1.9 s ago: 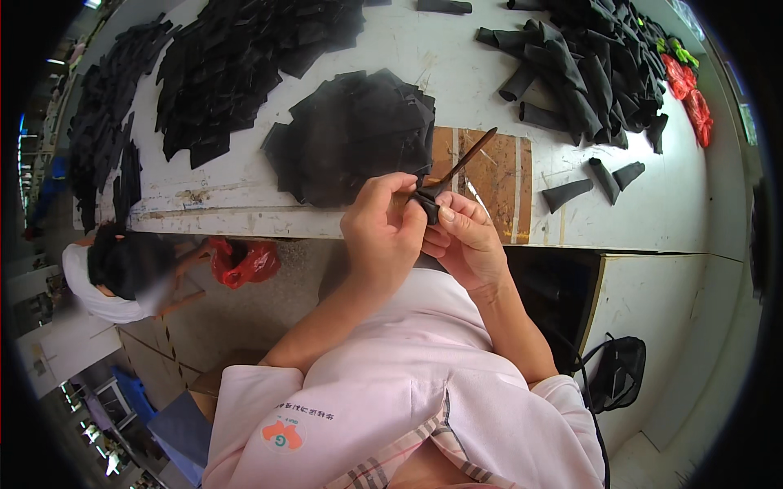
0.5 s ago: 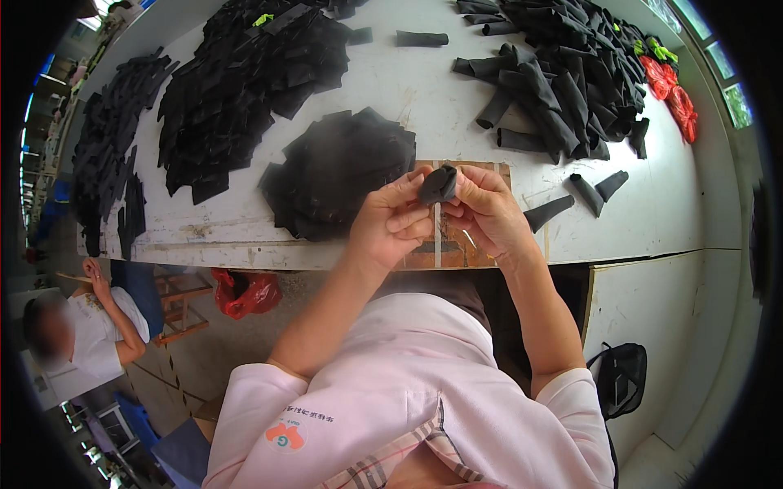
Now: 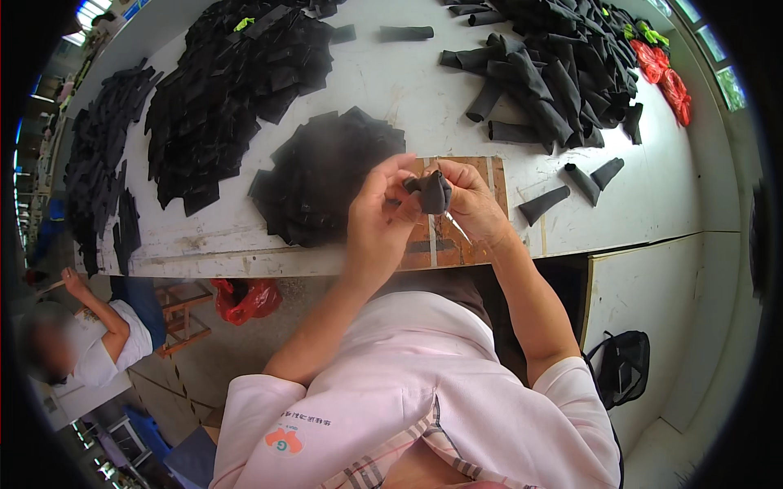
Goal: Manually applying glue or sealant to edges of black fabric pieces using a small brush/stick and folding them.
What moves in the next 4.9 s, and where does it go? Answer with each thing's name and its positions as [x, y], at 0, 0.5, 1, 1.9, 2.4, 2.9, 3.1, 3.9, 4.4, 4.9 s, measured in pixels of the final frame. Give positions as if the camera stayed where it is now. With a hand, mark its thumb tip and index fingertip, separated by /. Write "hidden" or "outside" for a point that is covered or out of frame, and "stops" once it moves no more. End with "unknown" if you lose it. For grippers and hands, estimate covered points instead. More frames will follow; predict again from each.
black fabric sleeve: [433, 193] [416, 181] [444, 178] [422, 183] [424, 184] [551, 36] hidden hidden hidden hidden
black fabric sleeve: hidden hidden hidden hidden hidden hidden hidden [394, 245] [413, 231] [406, 243]
left hand: [424, 191]/[414, 163] [395, 185]/[395, 168] [453, 188]/[443, 178] [390, 176]/[404, 165] [398, 171]/[400, 163] [352, 187]/[337, 174] [356, 167]/[335, 142] [366, 221]/[366, 215] [394, 229]/[401, 233] [392, 232]/[395, 231]
right hand: [433, 176]/[429, 197] [423, 212]/[444, 198] [435, 202]/[442, 198] [431, 205]/[444, 204] [425, 208]/[444, 207] [537, 73]/[492, 98] [489, 156]/[465, 173] [400, 232]/[410, 232] [428, 240]/[434, 234] [407, 270]/[426, 247]

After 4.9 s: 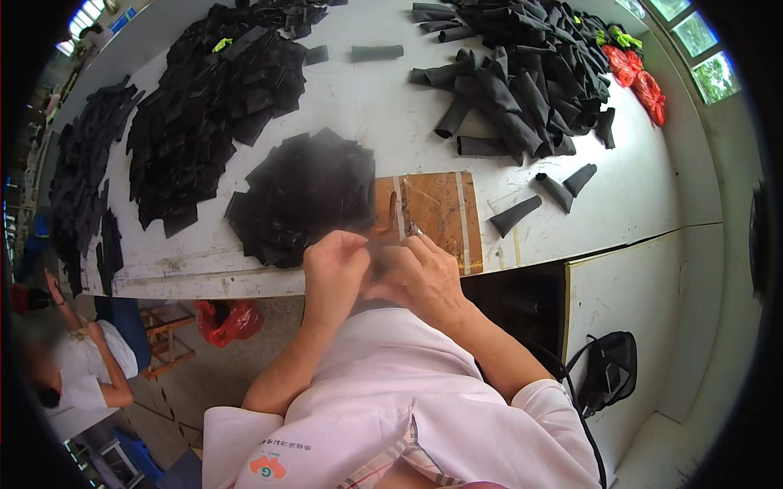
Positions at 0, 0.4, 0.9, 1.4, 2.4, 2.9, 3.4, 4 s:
black fabric sleeve: [378, 259] [375, 245] [367, 240] [397, 239] [392, 189] [375, 202] [400, 198] [387, 182]
left hand: [363, 248]/[367, 248] [361, 244]/[362, 239] [357, 238]/[354, 220] [384, 254]/[380, 232] [366, 176]/[388, 164] [353, 200]/[378, 176] [387, 202]/[386, 180] [410, 199]/[401, 170]
right hand: [379, 285]/[397, 262] [383, 253]/[386, 240] [384, 234]/[384, 248] [413, 239]/[416, 247] [411, 163]/[412, 194] [396, 177]/[393, 204] [407, 175]/[402, 194] [396, 222]/[417, 215]

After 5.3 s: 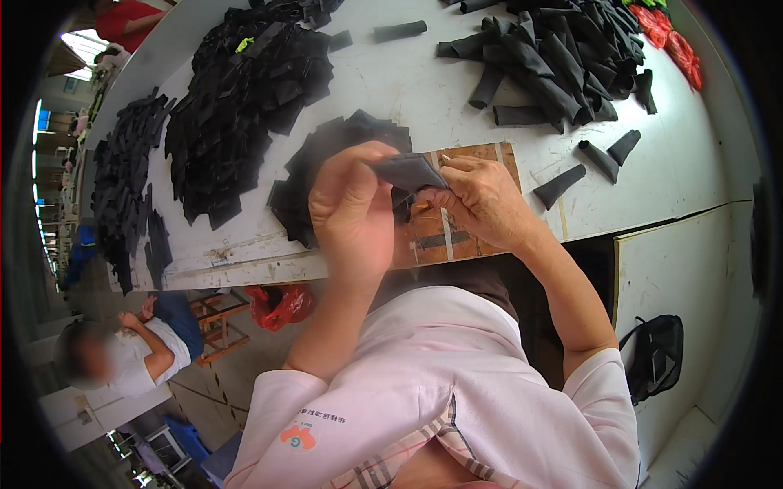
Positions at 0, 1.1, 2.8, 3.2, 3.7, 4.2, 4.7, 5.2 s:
black fabric sleeve: hidden hidden [346, 190] [397, 258] [402, 237] [409, 229] [403, 236] [413, 243]
right hand: [430, 201]/[449, 198] [462, 169]/[456, 192] [359, 211]/[364, 192] [393, 239]/[398, 233] [410, 237]/[421, 217] [424, 238]/[421, 227] [414, 234]/[416, 246] [427, 222]/[430, 230]

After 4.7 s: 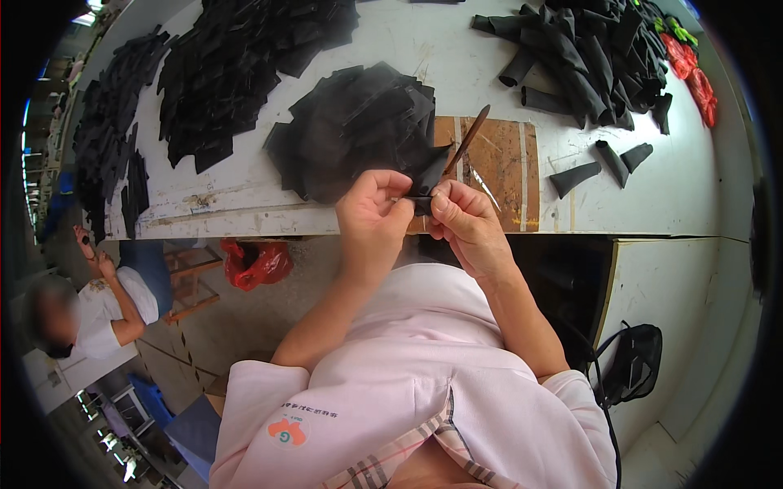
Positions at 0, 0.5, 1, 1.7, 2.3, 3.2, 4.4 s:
black fabric sleeve: [422, 196] [448, 201] [462, 131] [466, 125] [458, 127] [476, 140] hidden
left hand: [403, 198]/[402, 180] [443, 195]/[447, 170] [436, 123]/[459, 113] [456, 126]/[457, 99] [481, 140]/[481, 121] [485, 135]/[485, 113] [379, 111]/[374, 104]
right hand: [437, 195]/[435, 209] [468, 179]/[467, 190] [483, 113]/[475, 143] [479, 103]/[476, 129] [457, 166]/[470, 153] [449, 182]/[470, 162] [467, 174]/[463, 192]

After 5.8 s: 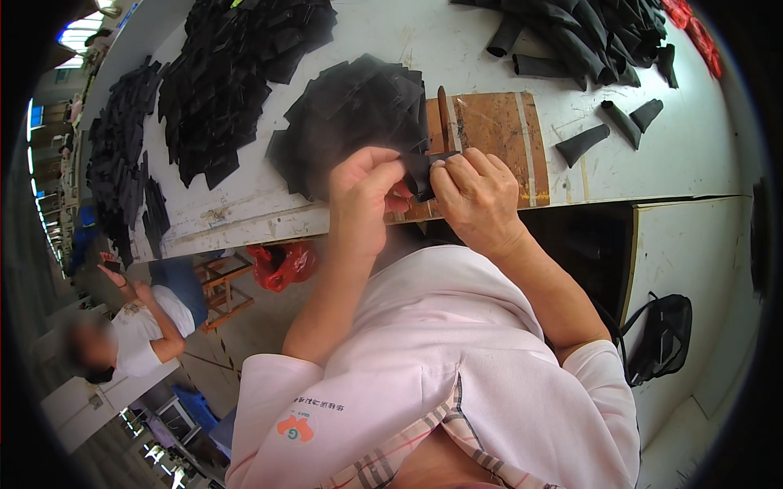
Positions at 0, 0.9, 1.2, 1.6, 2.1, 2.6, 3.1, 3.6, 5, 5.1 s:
black fabric sleeve: [422, 174] [421, 178] [414, 175] [442, 184] [434, 141] [432, 160] [407, 94] [440, 115] [442, 120] [425, 117]
left hand: [400, 162]/[407, 159] [410, 180]/[407, 162] [401, 175]/[400, 161] [437, 218]/[441, 178] [429, 139]/[423, 137] [402, 149]/[439, 98] [387, 92]/[411, 63] [432, 107]/[438, 86] [413, 98]/[427, 83] [381, 97]/[396, 83]
right hand: [442, 185]/[450, 181] [436, 176]/[440, 183] [427, 167]/[434, 183] [464, 179]/[461, 187] [448, 130]/[461, 134] [453, 107]/[449, 131] [431, 76]/[441, 107] [454, 96]/[465, 115] [444, 147]/[464, 147] [443, 146]/[465, 146]

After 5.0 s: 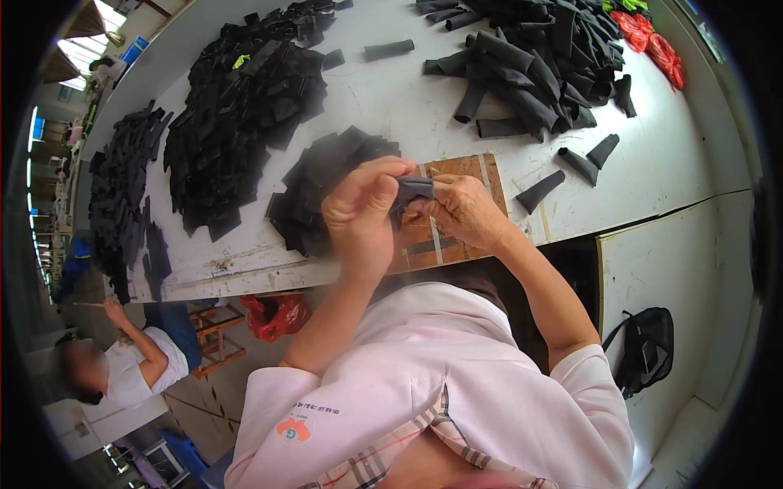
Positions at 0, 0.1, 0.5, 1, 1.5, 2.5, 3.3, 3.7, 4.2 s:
black fabric sleeve: [414, 191] [401, 189] [400, 191] [416, 187] [394, 190] [449, 175] hidden hidden hidden
black fabric sleeve: hidden hidden hidden hidden hidden hidden [406, 229] [425, 220] [426, 227]
left hand: [390, 180]/[400, 167] [367, 179]/[378, 167] [356, 181]/[370, 172] [396, 181]/[398, 175] [360, 186]/[365, 176] [420, 182]/[412, 168] [391, 227]/[388, 218] [398, 219]/[393, 212] [405, 221]/[408, 224]
right hand: [417, 210]/[434, 209] [417, 210]/[435, 209] [415, 211]/[428, 210] [416, 207]/[429, 207] [418, 209]/[439, 208] [431, 198]/[434, 199] [401, 227]/[403, 217] [413, 226]/[422, 225] [448, 233]/[445, 225]

